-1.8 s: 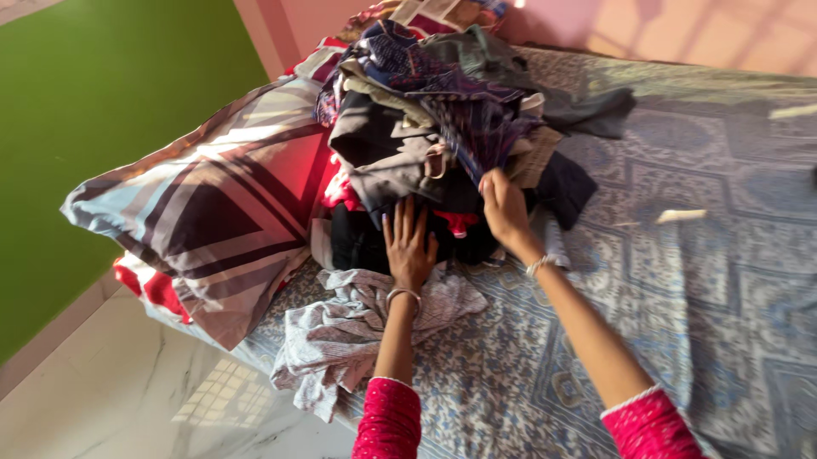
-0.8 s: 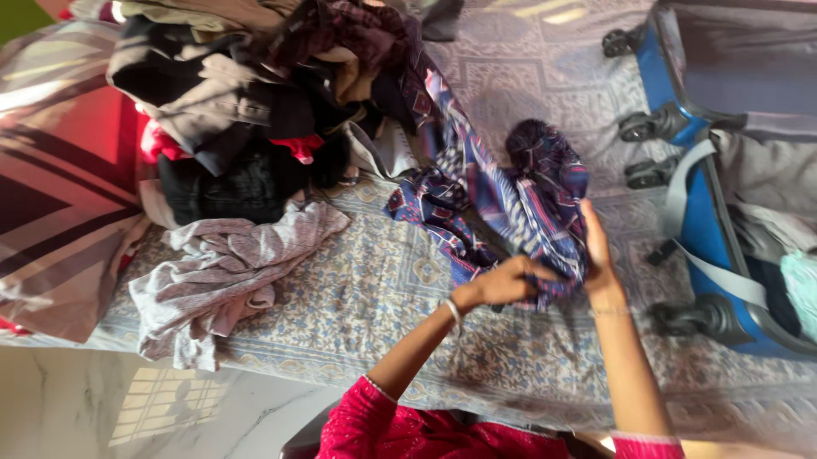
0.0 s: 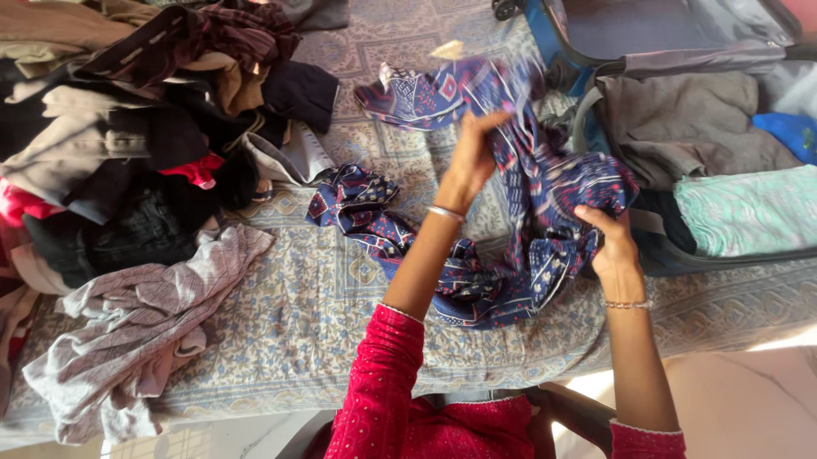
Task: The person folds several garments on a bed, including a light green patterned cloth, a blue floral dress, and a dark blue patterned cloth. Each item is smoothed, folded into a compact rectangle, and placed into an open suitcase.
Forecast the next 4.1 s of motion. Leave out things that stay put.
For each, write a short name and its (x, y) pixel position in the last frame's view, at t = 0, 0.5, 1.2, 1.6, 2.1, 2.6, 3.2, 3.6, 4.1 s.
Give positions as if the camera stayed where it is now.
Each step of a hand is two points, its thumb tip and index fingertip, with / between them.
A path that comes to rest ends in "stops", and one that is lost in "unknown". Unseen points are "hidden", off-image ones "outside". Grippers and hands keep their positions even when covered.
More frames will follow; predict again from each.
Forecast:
dark blue patterned garment: (517, 210) (451, 219) (423, 219) (455, 203) (438, 212) (439, 203) (440, 194) (408, 194) (422, 202)
left hand: (498, 115)/(500, 107) (368, 212)/(369, 223) (527, 191)/(524, 179) (383, 89)/(376, 75) (289, 145)/(311, 141) (332, 141)/(329, 126) (363, 137)/(358, 146) (459, 212)/(447, 204) (493, 246)/(487, 228)
right hand: (584, 211)/(592, 181) (540, 210)/(535, 198) (522, 271)/(521, 253) (587, 208)/(592, 190) (562, 164)/(550, 154) (586, 150)/(582, 136) (547, 146)/(547, 139) (470, 211)/(472, 190) (504, 208)/(505, 193)

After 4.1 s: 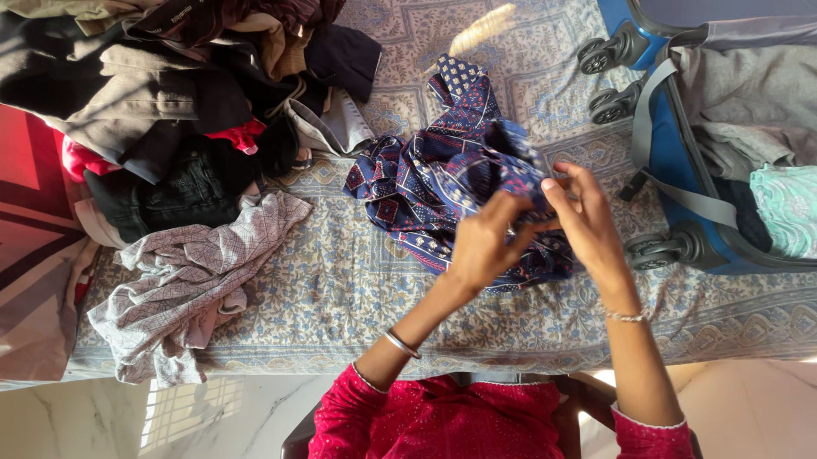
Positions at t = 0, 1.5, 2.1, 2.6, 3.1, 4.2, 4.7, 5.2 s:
dark blue patterned garment: (460, 179) (510, 183) (507, 187) (505, 191) (509, 183) (494, 173) (341, 83) (410, 170)
left hand: (531, 227)/(527, 209) (545, 231)/(528, 207) (514, 228)/(508, 220) (482, 239)/(477, 234) (461, 194)/(458, 183) (370, 177)/(375, 169) (172, 119)/(169, 115) (380, 224)/(381, 224)
right hand: (546, 188)/(548, 173) (721, 110)/(708, 104) (717, 131)/(708, 123) (721, 126)/(704, 119) (738, 125)/(722, 122) (645, 108)/(631, 106) (540, 49)/(538, 35) (603, 165)/(601, 143)

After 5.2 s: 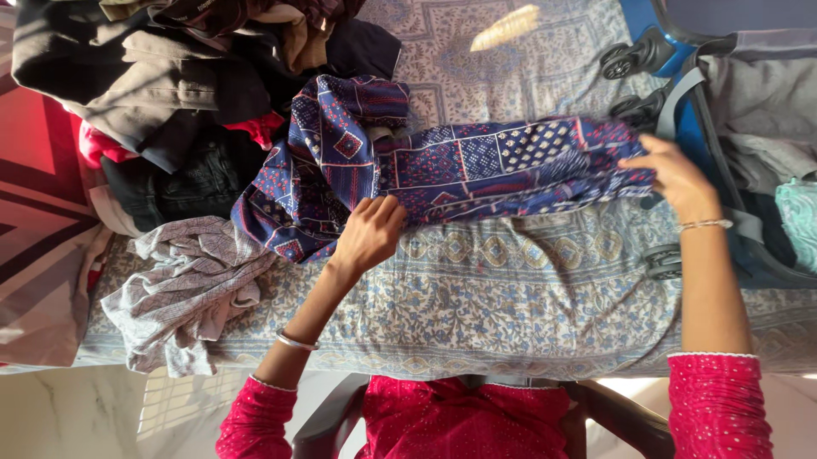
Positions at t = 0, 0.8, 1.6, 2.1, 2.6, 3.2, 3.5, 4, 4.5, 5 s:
dark blue patterned garment: (428, 168) (455, 189) (440, 199) (423, 198) (405, 210) (435, 205) (444, 196) (459, 204) (450, 196) (458, 205)
left hand: (396, 223)/(397, 223) (383, 180)/(365, 167) (282, 211)/(296, 196) (225, 216)/(230, 209) (162, 216)/(145, 210) (451, 219)/(453, 167) (511, 212)/(507, 161) (585, 233)/(572, 185) (501, 258)/(503, 230) (403, 252)/(393, 236)
right hand: (626, 167)/(624, 144) (406, 213)/(406, 201) (385, 229)/(379, 211) (366, 266)/(370, 266) (356, 250)/(352, 240) (460, 177)/(453, 160) (535, 133)/(530, 123) (561, 181)/(559, 132) (587, 158)/(585, 133) (391, 148)/(401, 143)

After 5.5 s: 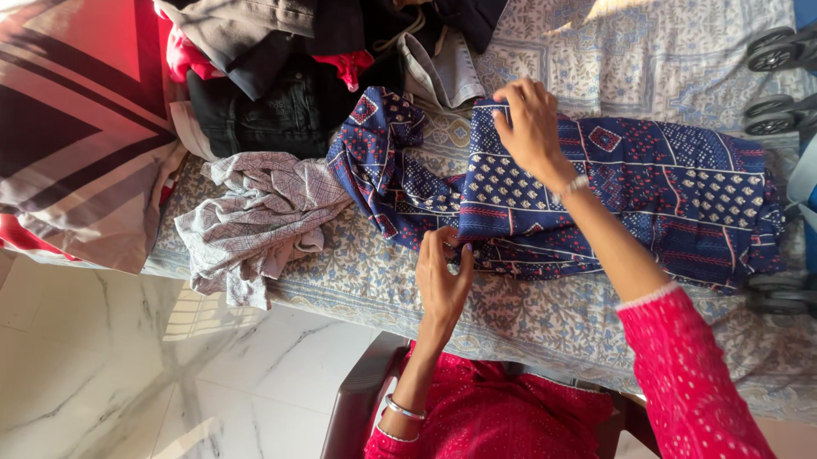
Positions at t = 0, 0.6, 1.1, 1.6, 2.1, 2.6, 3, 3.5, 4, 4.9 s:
dark blue patterned garment: (549, 198) (548, 185) (546, 188) (550, 188) (556, 194) (551, 187) (557, 188) (558, 193) (586, 197) (597, 195)
left hand: (465, 245)/(456, 234) (465, 255)/(456, 245) (456, 269)/(449, 253) (501, 262)/(502, 248) (493, 171)/(488, 147) (474, 98)/(474, 90) (465, 106)/(465, 88) (364, 140)/(344, 120) (598, 225)/(608, 186) (667, 242)/(689, 219)
right hand: (495, 115)/(500, 106) (497, 227)/(499, 225) (487, 275)/(487, 261) (470, 184)/(499, 139) (670, 173)/(667, 170) (563, 154)/(558, 129) (475, 187)/(483, 150) (475, 194)/(475, 168) (583, 166)/(552, 155) (750, 173)/(722, 178)

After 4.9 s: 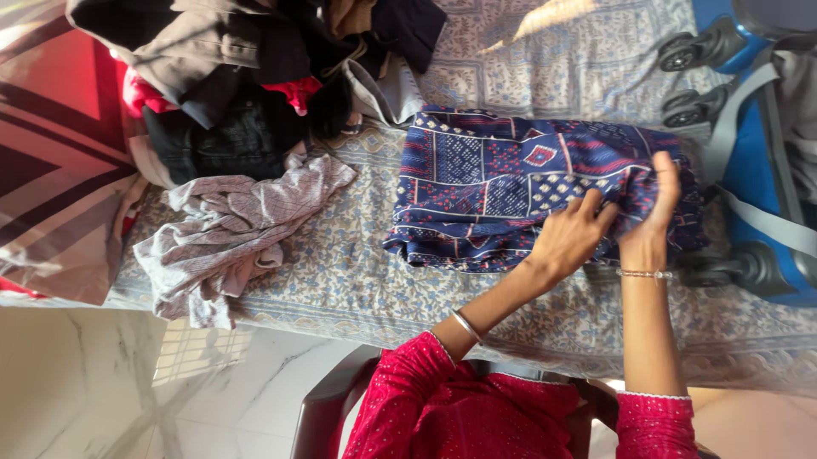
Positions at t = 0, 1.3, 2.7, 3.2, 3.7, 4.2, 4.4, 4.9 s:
left hand: (598, 224)/(614, 201) (602, 213)/(596, 211) (413, 257)/(416, 250) (411, 259)/(424, 245) (440, 237)/(439, 229) (452, 162)/(443, 136) (454, 172)/(444, 141) (505, 225)/(502, 181)
right hand: (662, 156)/(641, 163) (677, 213)/(694, 184) (418, 109)/(427, 110) (483, 116)/(482, 117) (522, 128)/(525, 115) (604, 153)/(625, 131) (620, 153)/(644, 130) (616, 199)/(636, 167)

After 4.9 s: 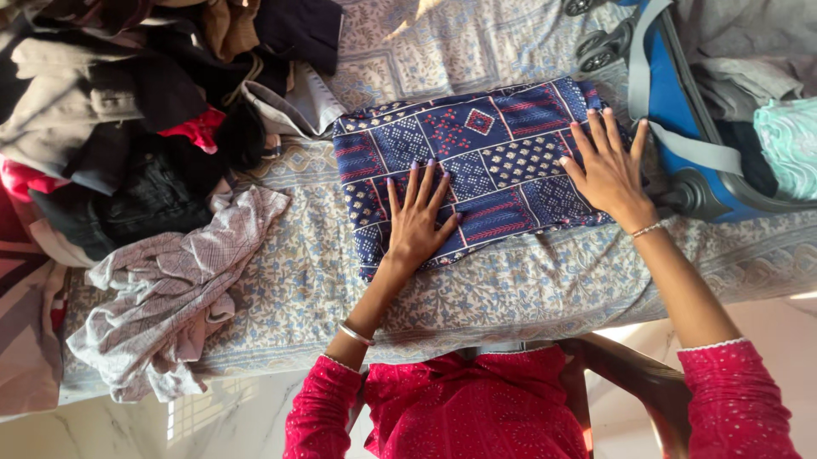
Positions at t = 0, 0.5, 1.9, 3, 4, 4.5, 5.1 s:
dark blue patterned garment: (475, 172) (482, 173) (413, 190) (408, 192) (417, 197) (412, 206) (411, 200)
left hand: (461, 215)/(446, 172) (499, 233)/(483, 187) (384, 178)/(377, 147) (349, 234)/(382, 212) (348, 187)/(354, 206) (344, 192)/(346, 188) (357, 178)/(352, 165)
right hand: (560, 160)/(571, 123) (551, 178)/(582, 138) (444, 207)/(434, 174) (493, 215)/(449, 198) (475, 154)/(485, 176) (476, 151)/(471, 155) (453, 161)/(443, 142)

